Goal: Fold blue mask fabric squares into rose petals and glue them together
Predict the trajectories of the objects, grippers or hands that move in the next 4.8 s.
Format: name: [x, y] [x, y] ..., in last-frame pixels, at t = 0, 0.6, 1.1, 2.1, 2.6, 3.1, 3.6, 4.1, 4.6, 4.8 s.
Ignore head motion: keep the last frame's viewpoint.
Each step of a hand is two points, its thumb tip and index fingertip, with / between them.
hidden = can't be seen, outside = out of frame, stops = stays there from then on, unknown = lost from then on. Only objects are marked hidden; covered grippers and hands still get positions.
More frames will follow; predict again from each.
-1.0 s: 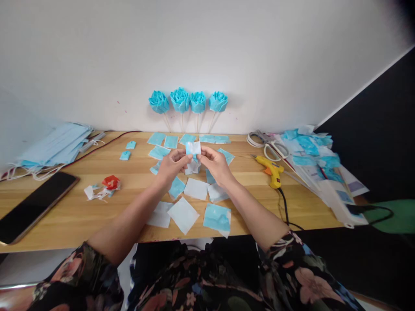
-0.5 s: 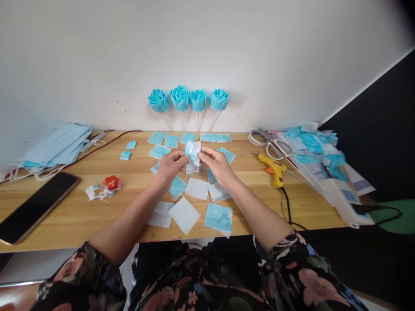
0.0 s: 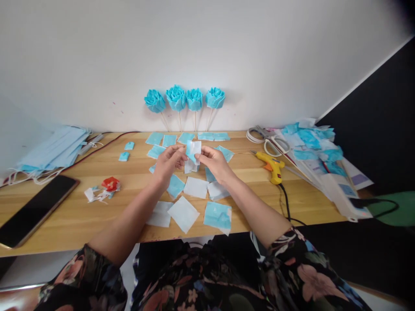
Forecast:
folded blue and white mask fabric square: [193, 150] [193, 154] [191, 153] [192, 156] [192, 154] [192, 150] [197, 160] stops
left hand: [186, 149]/[186, 149] [188, 156]/[187, 154] [183, 147]/[182, 148] [187, 157]/[185, 156] [193, 156]/[189, 153] [192, 156]/[188, 161] [197, 164]/[193, 166] stops

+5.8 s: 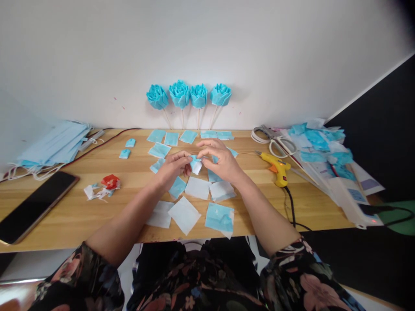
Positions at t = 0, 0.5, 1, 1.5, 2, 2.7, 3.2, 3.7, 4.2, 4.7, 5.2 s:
folded blue and white mask fabric square: [196, 163] [195, 162] [196, 156] [198, 154] [199, 153] [197, 154] [197, 155] [197, 156] [196, 156] [196, 156] [191, 154]
left hand: [194, 158]/[191, 163] [194, 155]/[190, 162] [194, 153]/[190, 161] [190, 153]/[192, 161] [197, 159]/[196, 158] [197, 155]/[189, 160] [195, 155]/[190, 161] [187, 147]/[188, 153] [190, 155]/[186, 158] [197, 159]/[191, 161] [189, 155]/[184, 159]
right hand: [204, 158]/[198, 160] [203, 155]/[196, 147] [197, 155]/[202, 160] [202, 151]/[210, 157] [202, 151]/[210, 157] [199, 153]/[207, 160] [197, 155]/[208, 160] [199, 155]/[208, 160] [199, 158]/[209, 161] [198, 159]/[209, 162] [209, 146]/[205, 145]

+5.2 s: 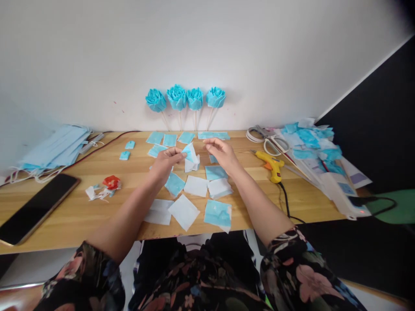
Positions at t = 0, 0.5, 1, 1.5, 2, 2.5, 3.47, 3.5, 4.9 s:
folded blue and white mask fabric square: [189, 154] [194, 155] [199, 159] [196, 155] [193, 153] [191, 152] [184, 146] [183, 145] [190, 154]
yellow hot glue gun: [271, 162] [271, 162] [271, 162] [271, 162] [272, 163] [273, 163] [257, 112] [256, 113] [223, 151]
left hand: [188, 154]/[183, 158] [190, 155]/[185, 159] [198, 166]/[192, 167] [195, 160]/[190, 162] [190, 156]/[185, 157] [187, 153]/[182, 158] [182, 148]/[179, 154] [181, 148]/[179, 154] [186, 154]/[183, 159]
right hand: [206, 146]/[203, 145] [209, 142]/[204, 132] [200, 157]/[189, 144] [193, 156]/[192, 137] [260, 140]/[258, 133] [263, 170]/[266, 171] [243, 138]/[241, 125] [243, 136]/[241, 124] [219, 159]/[217, 170]

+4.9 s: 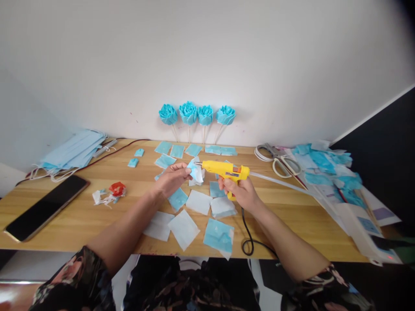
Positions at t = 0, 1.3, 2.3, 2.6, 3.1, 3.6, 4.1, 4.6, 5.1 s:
folded blue and white mask fabric square: [195, 169] [191, 163] [193, 165] [195, 167] [196, 171] [191, 164] [190, 162] [190, 162] [185, 156]
yellow hot glue gun: [228, 171] [226, 175] [230, 168] [229, 169] [229, 170] [236, 166] [226, 175] [225, 176] [229, 176]
left hand: [191, 169]/[188, 173] [188, 164]/[181, 171] [190, 166]/[184, 172] [192, 168]/[187, 175] [192, 171]/[188, 176] [190, 165]/[182, 171] [189, 163]/[180, 171] [189, 163]/[179, 171] [184, 158]/[173, 167]
right hand: [223, 178]/[221, 188] [220, 183]/[223, 191] [232, 174]/[222, 182] [229, 176]/[222, 186] [226, 176]/[221, 187] [231, 174]/[225, 181] [221, 183]/[220, 191] [219, 185]/[220, 192] [226, 185]/[220, 189]

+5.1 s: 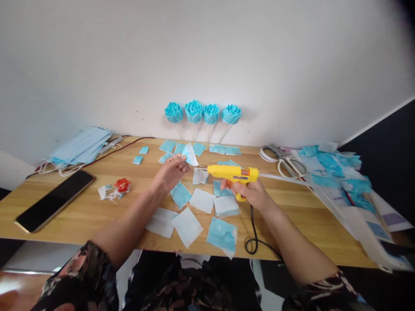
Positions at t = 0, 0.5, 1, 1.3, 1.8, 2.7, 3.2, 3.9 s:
folded blue and white mask fabric square: [190, 155] [198, 164] [198, 164] [197, 162] [197, 163] [193, 156] [198, 162] [201, 163]
yellow hot glue gun: [235, 175] [235, 167] [234, 167] [237, 169] [235, 171] [282, 164] [285, 189] [285, 189]
left hand: [189, 156]/[178, 165] [195, 164]/[189, 170] [195, 165]/[190, 171] [194, 163]/[188, 170] [195, 164]/[189, 170] [191, 160]/[180, 167] [197, 167]/[187, 171] [199, 165]/[196, 170]
right hand: [231, 183]/[224, 188] [233, 174]/[228, 184] [231, 175]/[228, 186] [231, 177]/[231, 184] [230, 179]/[229, 189] [277, 162]/[269, 170] [296, 188]/[301, 199] [200, 169]/[206, 147]

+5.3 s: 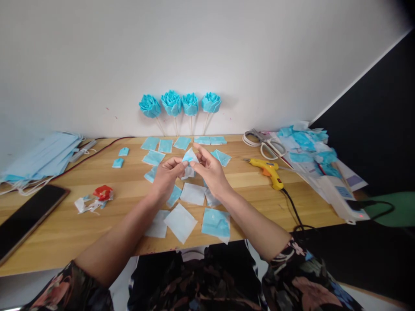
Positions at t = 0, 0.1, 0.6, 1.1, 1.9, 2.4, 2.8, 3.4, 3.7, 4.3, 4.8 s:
left hand: [188, 161]/[185, 168] [189, 161]/[185, 168] [190, 162]/[187, 157] [182, 160]/[179, 166] [184, 161]/[181, 167] [184, 161]/[180, 168] [187, 163]/[183, 169] [188, 162]/[183, 169] [189, 163]/[185, 168] [189, 163]/[185, 169] [186, 162]/[181, 168]
right hand: [190, 161]/[191, 142] [191, 161]/[192, 142] [192, 162]/[190, 146] [201, 154]/[202, 134] [195, 165]/[188, 169] [198, 164]/[189, 161] [197, 167]/[190, 171] [194, 168]/[196, 141] [194, 166]/[194, 141] [196, 164]/[192, 145] [197, 164]/[192, 162]

